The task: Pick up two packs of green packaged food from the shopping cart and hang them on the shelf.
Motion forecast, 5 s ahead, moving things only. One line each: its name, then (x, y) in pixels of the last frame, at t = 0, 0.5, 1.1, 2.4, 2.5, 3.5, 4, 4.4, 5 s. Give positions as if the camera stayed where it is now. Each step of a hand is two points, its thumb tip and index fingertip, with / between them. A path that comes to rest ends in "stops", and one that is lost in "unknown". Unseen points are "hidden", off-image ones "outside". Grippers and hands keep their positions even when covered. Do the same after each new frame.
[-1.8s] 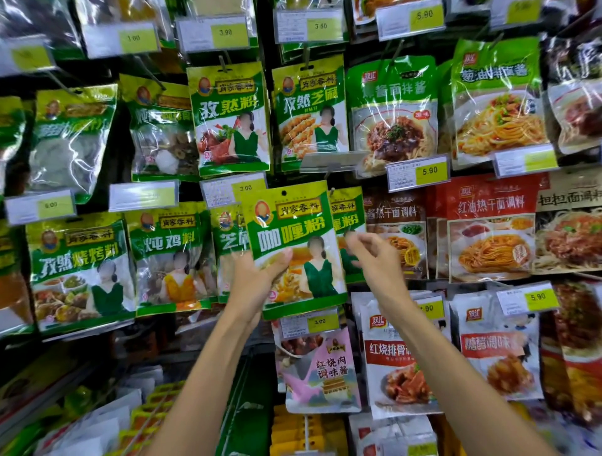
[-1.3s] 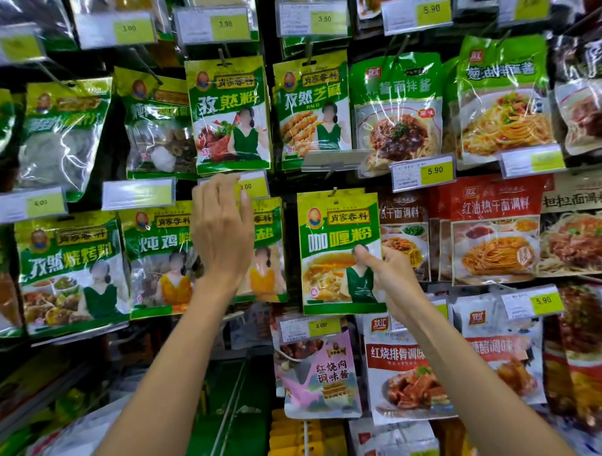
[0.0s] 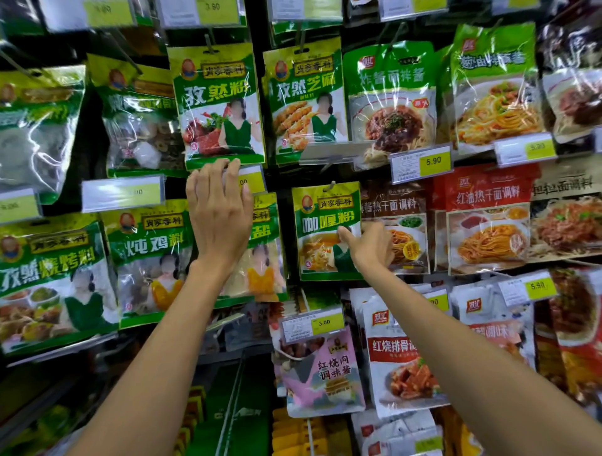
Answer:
green curry powder packet: hidden hidden hidden outside outside outside (401, 253) (346, 235) (338, 235)
green curry powder packet: hidden hidden outside outside outside (584, 391) (291, 246) (229, 232) (244, 230)
left hand: (241, 182)/(230, 163) (349, 274)/(346, 262) outside outside outside (525, 379)/(513, 363) (288, 256)/(273, 245) (229, 240)/(217, 246) (245, 238)/(235, 234)
right hand: (340, 225)/(359, 243) (453, 293)/(447, 301) outside unknown

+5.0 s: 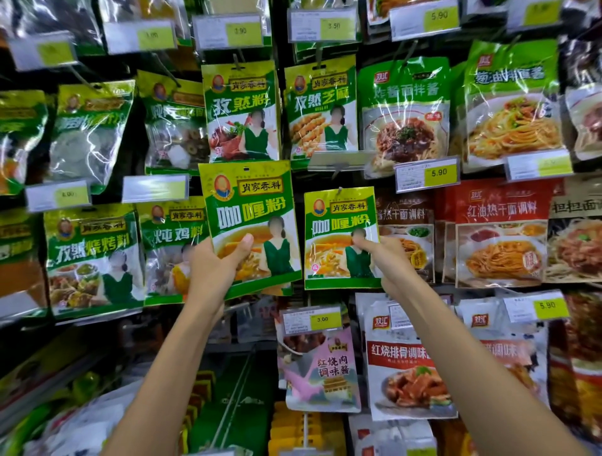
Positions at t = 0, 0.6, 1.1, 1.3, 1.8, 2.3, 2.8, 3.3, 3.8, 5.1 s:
green curry powder packet: (250, 226) (297, 245) (338, 246) (343, 238) (342, 237) (336, 236) (330, 235) stops
left hand: (252, 233)/(245, 230) (298, 253)/(291, 248) (249, 183)/(247, 175) (255, 176)/(245, 156) (256, 184)/(246, 168) (256, 185)/(247, 167) (333, 251)/(332, 234) outside outside outside
right hand: (351, 229)/(352, 241) (351, 235)/(349, 240) (352, 241)/(348, 249) (356, 233)/(353, 244) (355, 230)/(357, 244) (348, 231)/(361, 243) (428, 284)/(424, 282) outside unknown

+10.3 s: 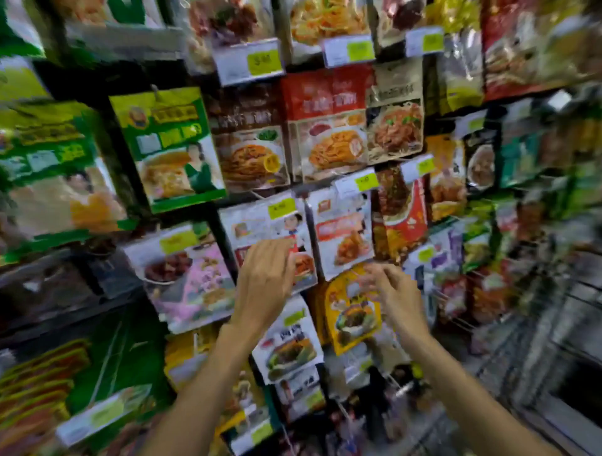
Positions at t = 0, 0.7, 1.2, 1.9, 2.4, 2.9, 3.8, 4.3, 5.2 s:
green curry powder packet: hidden outside outside outside outside outside (567, 437) (409, 246) (178, 146)
green curry powder packet: hidden outside outside outside outside outside (466, 385) (305, 249) outside
left hand: (289, 252)/(288, 245) outside outside outside outside outside (467, 388)/(457, 376) (301, 245)/(299, 234) outside
right hand: (372, 267)/(360, 276) outside outside outside outside outside (561, 440)/(569, 450) (408, 252)/(429, 269) (187, 131)/(197, 156)

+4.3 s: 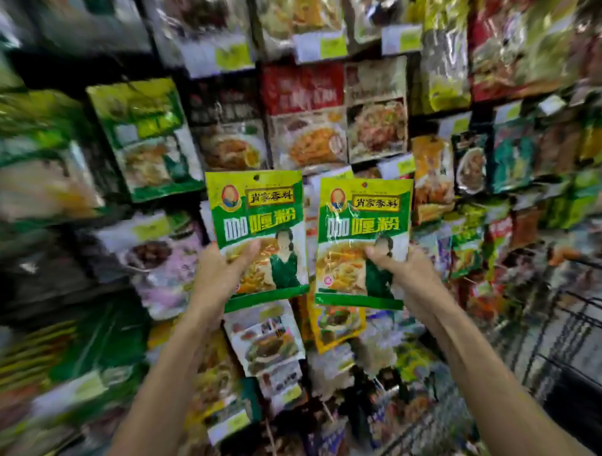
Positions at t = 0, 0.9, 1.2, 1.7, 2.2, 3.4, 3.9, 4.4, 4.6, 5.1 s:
green curry powder packet: (363, 242) (148, 136) (144, 137) (146, 135) hidden hidden hidden hidden hidden hidden
green curry powder packet: (258, 239) outside outside (22, 136) (131, 147) (131, 135) hidden hidden hidden hidden
left hand: (260, 236)/(259, 225) outside outside (37, 136)/(47, 149) outside (101, 146)/(92, 122) (411, 353)/(413, 360) outside outside outside
right hand: (364, 248)/(383, 265) (157, 122)/(170, 147) (159, 129)/(167, 144) (178, 134)/(180, 133) (155, 142)/(155, 150) (255, 192)/(252, 195) (489, 417)/(477, 427) outside outside outside

